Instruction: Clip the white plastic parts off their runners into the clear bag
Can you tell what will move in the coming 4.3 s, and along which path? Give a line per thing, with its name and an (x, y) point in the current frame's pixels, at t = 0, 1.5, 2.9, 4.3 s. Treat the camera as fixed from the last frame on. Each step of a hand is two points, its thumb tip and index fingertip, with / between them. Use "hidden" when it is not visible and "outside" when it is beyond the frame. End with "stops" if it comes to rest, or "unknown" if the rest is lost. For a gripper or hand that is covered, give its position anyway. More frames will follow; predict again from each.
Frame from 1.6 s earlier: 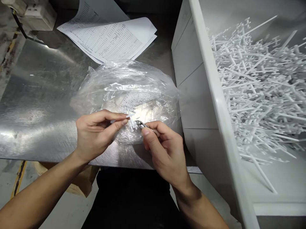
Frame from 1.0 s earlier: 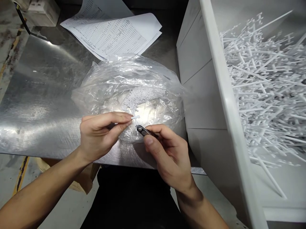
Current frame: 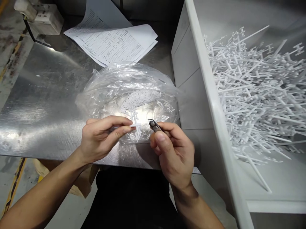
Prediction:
metal nail clipper: (155, 127) (149, 127) (145, 133) (145, 129)
white plastic runner: (137, 125) (141, 133) (135, 121) (134, 121)
left hand: (132, 128)/(135, 125) (137, 133)/(142, 133) (132, 124)/(133, 120) (129, 123)/(131, 118)
right hand: (156, 129)/(152, 128) (151, 129)/(145, 133) (144, 135)/(144, 138) (144, 131)/(142, 135)

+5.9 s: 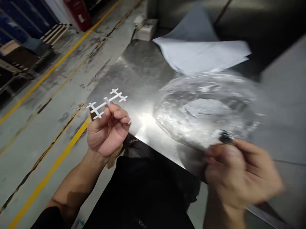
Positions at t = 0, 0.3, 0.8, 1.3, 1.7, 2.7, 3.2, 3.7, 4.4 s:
metal nail clipper: (227, 138) (267, 111) (247, 119) (258, 119) (259, 130) (198, 164) (172, 151) (224, 176) (236, 133)
white plastic runner: (107, 102) (201, 90) (190, 90) (192, 89) (111, 124) hidden hidden hidden hidden
white plastic runner: hidden hidden hidden hidden hidden hidden hidden (282, 104) (215, 133)
left hand: (112, 105)/(122, 111) (210, 93)/(203, 93) (187, 95)/(189, 91) (191, 93)/(193, 90) (112, 125)/(111, 123) unknown
right hand: (219, 142)/(223, 142) (268, 117)/(242, 119) (251, 122)/(232, 121) (257, 124)/(243, 120) (251, 133)/(250, 129) (195, 172)/(199, 160) (160, 160)/(172, 149) (217, 190)/(217, 171) (238, 135)/(231, 135)

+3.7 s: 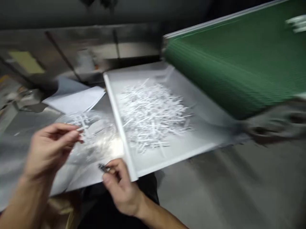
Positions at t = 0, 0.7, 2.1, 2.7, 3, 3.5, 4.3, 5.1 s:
metal nail clipper: (106, 169) (97, 141) (97, 144) stops
white plastic runner: (81, 127) (91, 148) (91, 151) (93, 151) (93, 151) (93, 151) (89, 147) (88, 144)
left hand: (81, 137)/(75, 136) (90, 151)/(92, 148) (89, 155)/(88, 154) (91, 153)/(91, 153) (91, 153)/(91, 153) (91, 152)/(92, 153) (87, 150)/(86, 147) (88, 148)/(86, 144)
right hand: (99, 183)/(104, 168) (95, 143)/(98, 143) (95, 146)/(98, 147) (93, 146)/(96, 148) (92, 146)/(95, 149) (92, 147)/(95, 149) (97, 146)/(99, 149) (95, 148)/(97, 150)

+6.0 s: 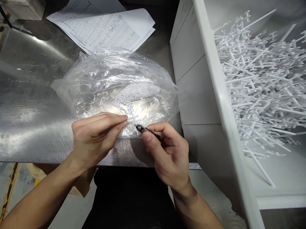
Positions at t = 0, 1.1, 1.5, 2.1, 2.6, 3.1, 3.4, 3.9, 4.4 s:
metal nail clipper: (143, 130) (153, 123) (151, 127) (146, 123) (148, 132) (145, 133) (145, 130) (148, 128) (147, 129)
white plastic runner: (132, 118) (143, 134) (142, 132) (141, 131) (135, 121) (134, 120) stops
left hand: (126, 122)/(130, 120) (132, 135)/(142, 135) (133, 132)/(141, 133) (130, 131)/(139, 131) (127, 125)/(133, 123) (126, 125)/(133, 122) (125, 124)/(130, 122) (123, 123)/(130, 120) (124, 125)/(133, 121)
right hand: (145, 131)/(145, 135) (153, 124)/(152, 129) (150, 129)/(152, 129) (147, 123)/(147, 131) (149, 132)/(152, 137) (143, 134)/(148, 137) (144, 131)/(145, 137) (146, 129)/(149, 132) (146, 130)/(148, 132)

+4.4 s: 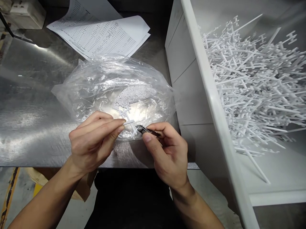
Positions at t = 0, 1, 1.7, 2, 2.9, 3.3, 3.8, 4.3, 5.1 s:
metal nail clipper: (144, 130) (151, 129) (144, 138) (152, 142) (151, 133) (151, 129) (143, 131) (135, 135) (142, 130)
white plastic runner: (129, 123) (81, 174) hidden hidden hidden hidden hidden hidden hidden
white plastic runner: hidden hidden hidden hidden hidden (113, 139) (128, 136) (124, 139) (133, 140)
left hand: (122, 127)/(130, 123) (76, 161)/(71, 161) (38, 177)/(32, 169) unknown
right hand: (143, 131)/(145, 133) (151, 131)/(155, 130) (143, 141)/(149, 138) (137, 147)/(151, 144) unknown

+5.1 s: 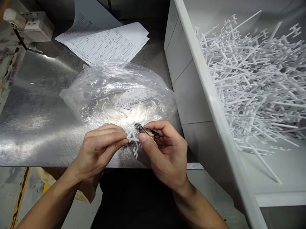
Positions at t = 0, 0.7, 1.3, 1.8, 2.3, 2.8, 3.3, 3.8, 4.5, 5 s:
metal nail clipper: (143, 130) (146, 128) (142, 129) (144, 130) (141, 134) (140, 134) (143, 131) (137, 135) (145, 129) (146, 128)
white plastic runner: (134, 139) (135, 136) (137, 136) (133, 132) (124, 128) (125, 128) (124, 124) (123, 123) (122, 120) (125, 131)
left hand: (127, 140)/(134, 141) (129, 137)/(135, 137) (129, 138)/(135, 139) (127, 135)/(134, 134) (120, 131)/(128, 126) (120, 132)/(127, 127) (123, 128)/(128, 125) (123, 129)/(129, 126) (123, 124)/(126, 121) (125, 134)/(126, 131)
right hand: (138, 132)/(143, 131) (141, 128)/(145, 132) (139, 130)/(142, 135) (143, 131)/(146, 134) (139, 135)/(144, 139) (138, 136)/(143, 138) (140, 131)/(144, 136) (135, 138)/(138, 138) (144, 130)/(146, 134) (144, 129)/(147, 130)

